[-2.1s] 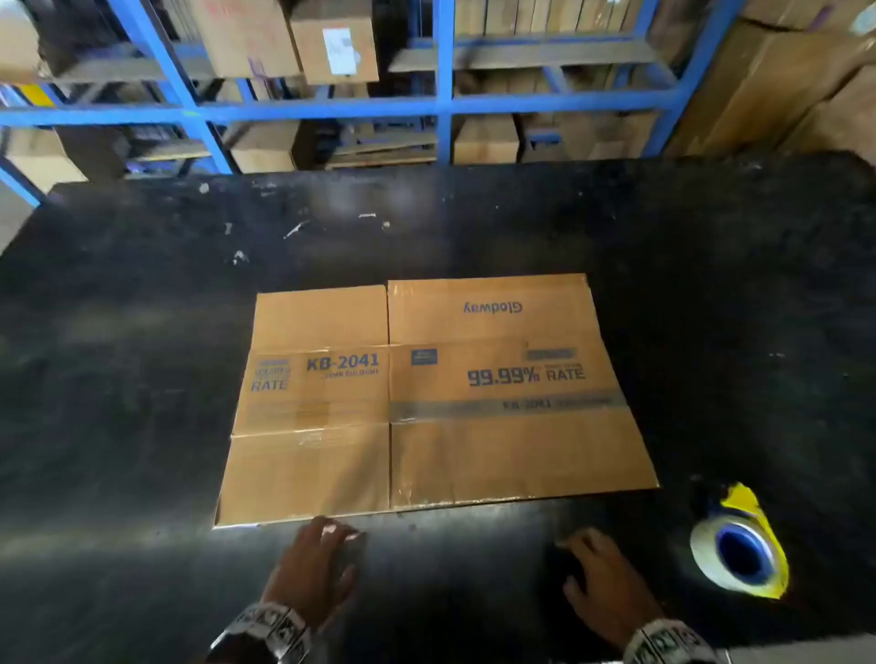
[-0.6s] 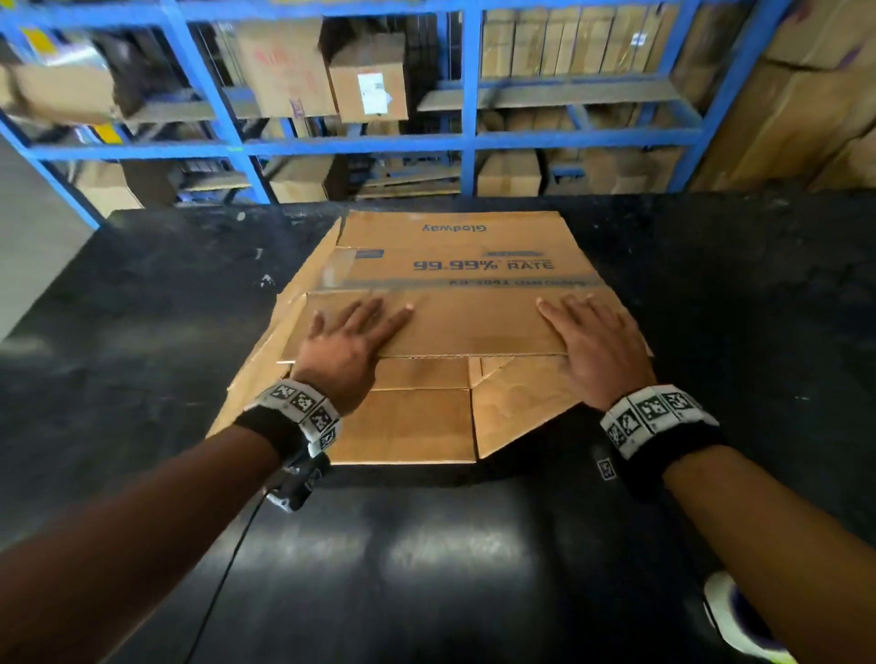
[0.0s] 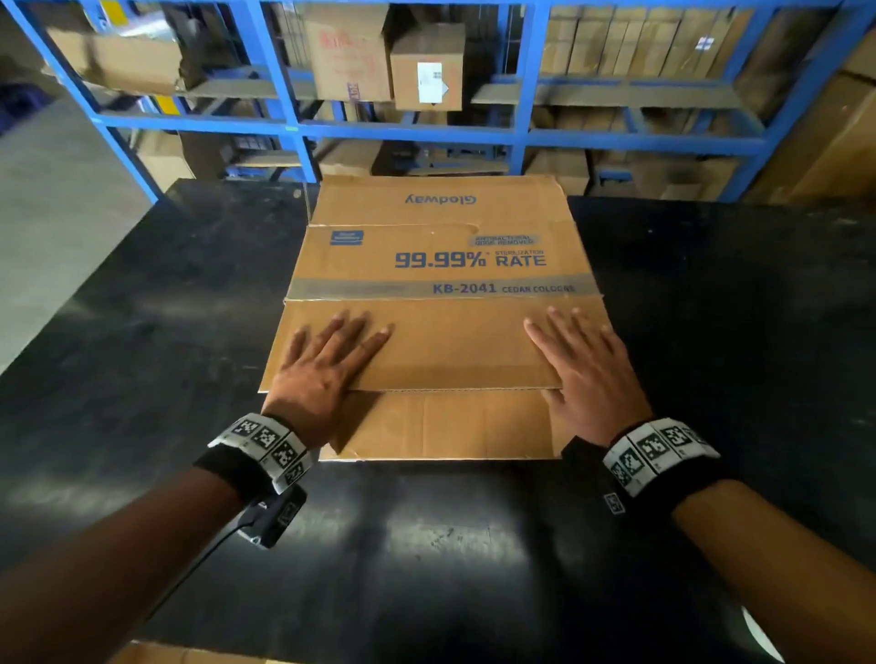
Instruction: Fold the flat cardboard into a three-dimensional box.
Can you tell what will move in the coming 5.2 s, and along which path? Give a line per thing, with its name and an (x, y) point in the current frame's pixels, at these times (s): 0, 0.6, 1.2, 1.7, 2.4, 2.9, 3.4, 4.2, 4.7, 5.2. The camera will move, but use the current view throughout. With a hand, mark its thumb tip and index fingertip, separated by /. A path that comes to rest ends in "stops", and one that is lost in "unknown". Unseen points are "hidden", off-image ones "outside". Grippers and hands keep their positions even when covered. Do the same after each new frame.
brown cardboard box: (441, 308) (460, 309) (447, 311) (450, 303) (450, 311) (452, 220) (461, 268) (472, 271) (479, 275) (469, 280)
left hand: (369, 388)/(383, 324) (332, 387)/(371, 336) (359, 405)/(362, 331) (339, 500)/(332, 464) (360, 451)/(339, 428) (332, 334)/(317, 342) (318, 209)/(271, 275) (311, 229)/(317, 256) (359, 260)/(329, 234) (376, 272)/(323, 240)
right hand: (539, 392)/(532, 318) (582, 399)/(568, 338) (545, 407)/(545, 339) (548, 492)/(549, 477) (536, 454)/(550, 432) (573, 333)/(588, 340) (618, 202)/(651, 229) (611, 246)/(603, 250) (594, 263)/(624, 230) (583, 291)/(628, 261)

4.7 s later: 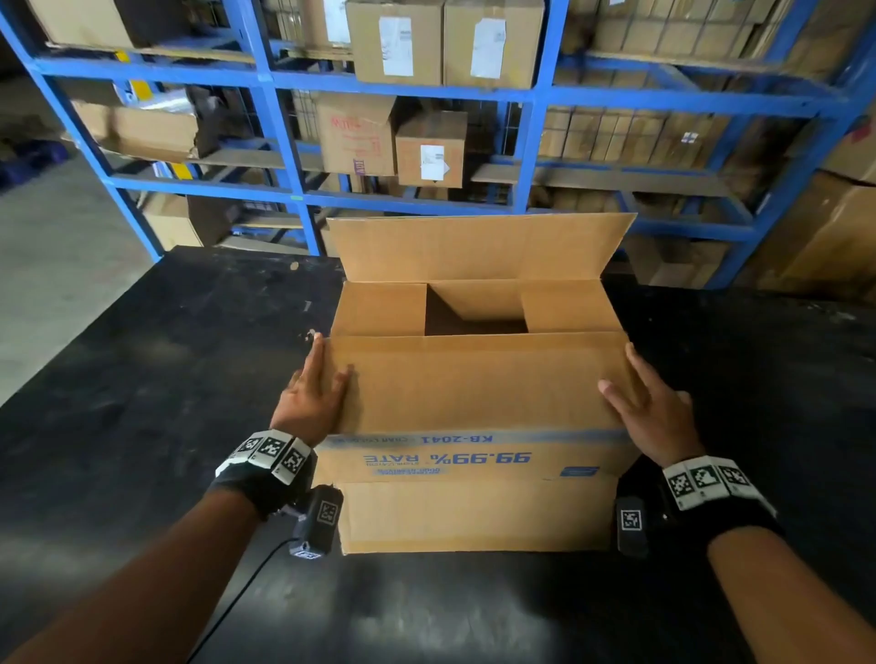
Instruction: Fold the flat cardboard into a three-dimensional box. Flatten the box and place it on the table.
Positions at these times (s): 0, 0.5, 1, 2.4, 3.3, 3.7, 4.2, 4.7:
brown cardboard box: (476, 383) (465, 395) (466, 405) (433, 409) (381, 436) (436, 470) (465, 546) (464, 548)
left hand: (347, 367)/(317, 335) (362, 394)/(309, 346) (371, 404)/(306, 347) (344, 392)/(290, 334) (298, 412)/(242, 340) (351, 438)/(296, 356) (383, 528)/(335, 448) (384, 524)/(347, 452)
right hand: (601, 381)/(632, 344) (591, 417)/(639, 382) (603, 369)/(659, 302) (526, 406)/(574, 348) (482, 440)/(535, 376) (535, 473)/(592, 411) (563, 551)/(618, 479) (555, 544)/(604, 484)

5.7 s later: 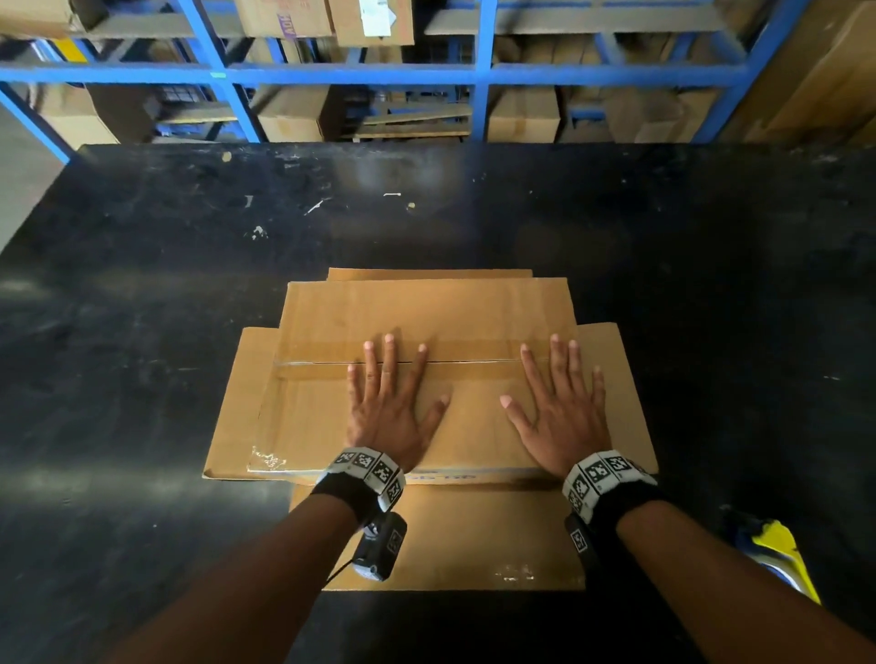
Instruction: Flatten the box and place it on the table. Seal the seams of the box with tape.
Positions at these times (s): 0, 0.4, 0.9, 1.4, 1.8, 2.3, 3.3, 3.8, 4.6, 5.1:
brown cardboard box: (430, 411) (434, 413) (430, 412) (447, 419) (442, 420) (432, 411) (422, 392) (411, 384) stops
yellow and blue tape dispenser: (777, 559) (777, 559) (777, 559) (762, 584) (747, 509) (501, 323) (338, 336) (331, 337) (314, 337) (303, 342)
left hand: (441, 395)/(418, 346) (450, 397)/(431, 349) (477, 409)/(454, 359) (476, 409)/(451, 360) (477, 410)/(455, 357) (475, 411)/(453, 358) (346, 403)/(328, 363) (265, 344)/(269, 327) (251, 350)/(239, 333) (262, 361)/(255, 350)
right hand: (508, 395)/(532, 344) (507, 408)/(531, 348) (663, 457)/(690, 409) (774, 597)/(800, 595) (753, 514)/(786, 500) (509, 349)/(518, 302) (347, 362)/(352, 313) (338, 360)/(344, 316) (312, 360)/(322, 317) (300, 365)/(311, 323)

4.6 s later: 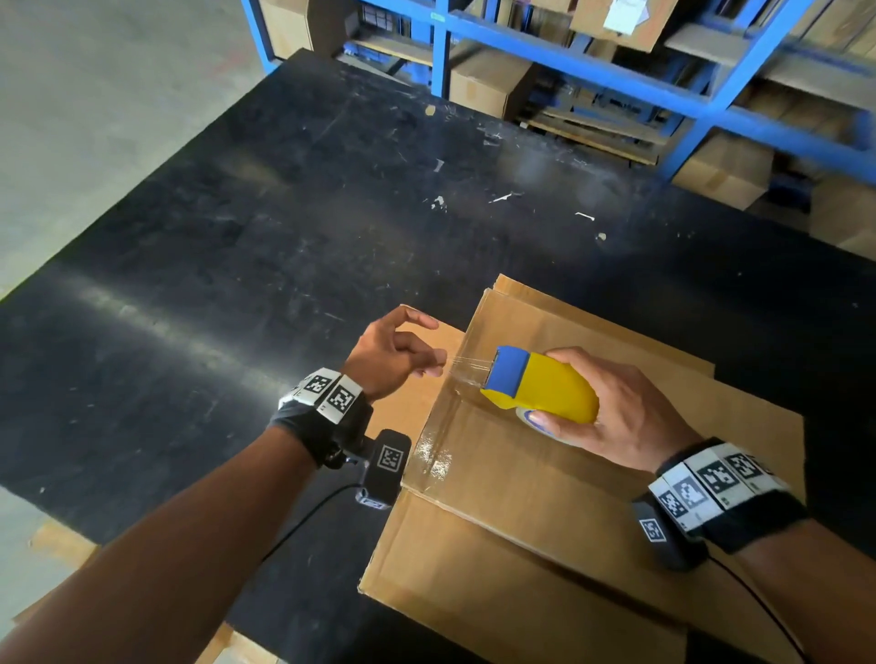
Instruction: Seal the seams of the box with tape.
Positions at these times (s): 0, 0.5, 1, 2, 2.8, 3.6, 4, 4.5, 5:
brown cardboard box: (589, 465) (589, 465) (589, 465) (599, 478) (603, 488) (591, 478) (573, 475) (562, 467) (562, 467)
yellow and blue tape dispenser: (538, 386) (513, 379) (508, 376) (744, 469) outside outside outside outside outside
left hand: (443, 353)/(433, 327) (437, 362)/(430, 345) (433, 380)/(445, 347) (493, 421)/(512, 352) (617, 511)/(641, 407) (753, 572)/(809, 521) (844, 578)/(829, 553) outside outside
right hand: (536, 417)/(545, 362) (510, 408)/(523, 359) (506, 407)/(516, 354) (719, 497)/(690, 431) outside (854, 586)/(843, 558) outside outside outside

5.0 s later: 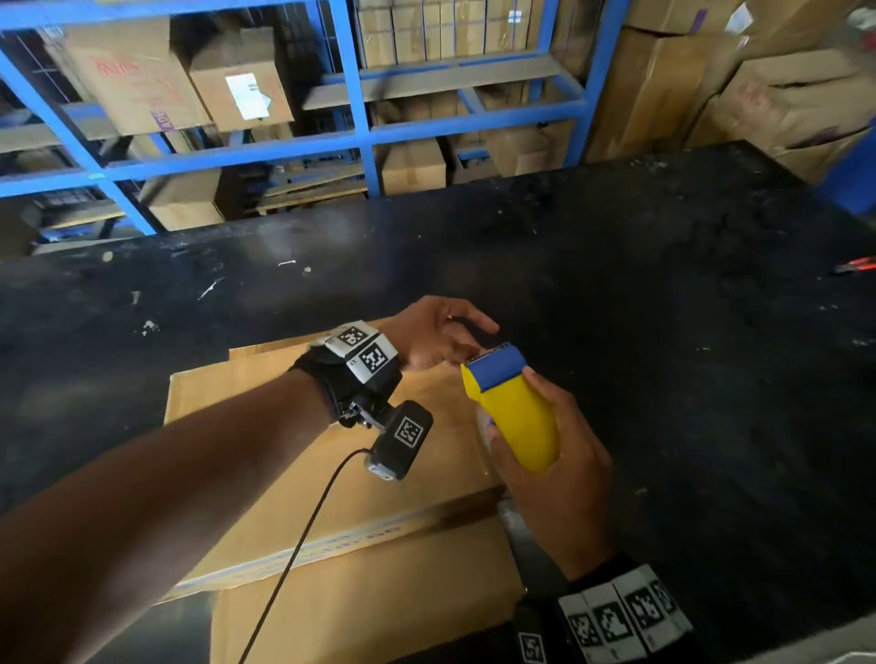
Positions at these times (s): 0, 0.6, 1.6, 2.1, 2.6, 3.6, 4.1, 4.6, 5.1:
brown cardboard box: (335, 479) (335, 479) (335, 479) (338, 463) (329, 463) (322, 459) (349, 467) (426, 456) (426, 456)
yellow and blue tape dispenser: (511, 408) (472, 368) (461, 368) (464, 393) (524, 595) (542, 581) (415, 525) (273, 515) (238, 564)
left hand: (472, 358)/(493, 334) (427, 293)/(442, 277) (422, 319)/(434, 303) (419, 475)/(422, 371) (420, 476)/(421, 372) (497, 513)/(508, 453) (214, 530)/(186, 481) (257, 540)/(241, 484) (231, 504)/(249, 463)
right hand: (486, 431)/(530, 371) (445, 382)/(488, 338) (438, 377)/(474, 345) (445, 403)/(479, 371) (490, 623)/(538, 559) (523, 582)/(549, 543) (393, 553)/(429, 482) (260, 555)/(291, 474) (214, 609)/(262, 518)

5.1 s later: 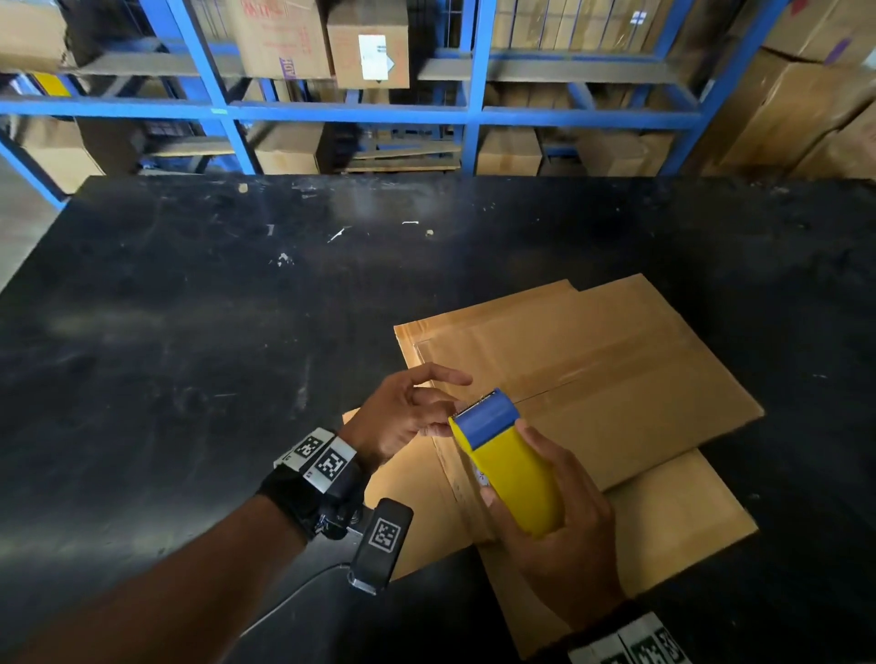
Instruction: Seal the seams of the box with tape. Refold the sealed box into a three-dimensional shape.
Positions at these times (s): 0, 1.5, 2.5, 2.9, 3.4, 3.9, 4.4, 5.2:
brown cardboard box: (568, 424) (568, 424) (568, 424) (568, 424) (546, 412) (495, 395) (485, 389) (498, 396)
yellow and blue tape dispenser: (506, 461) (458, 375) (577, 637) (541, 605) (562, 625) (670, 578) (744, 536) (772, 545)
left hand: (457, 416)/(466, 386) (416, 329)/(429, 326) (418, 346)/(436, 342) (456, 375)/(466, 376) (507, 529)/(529, 500) (426, 458)/(442, 416) (625, 451)/(631, 398) (593, 397)/(562, 354)
right hand: (488, 494)/(525, 427) (445, 408)/(474, 370) outside/(597, 594) (528, 618)/(551, 562) (548, 630)/(567, 584) (662, 588)/(681, 559) (741, 556)/(738, 551) (692, 364)/(708, 336)

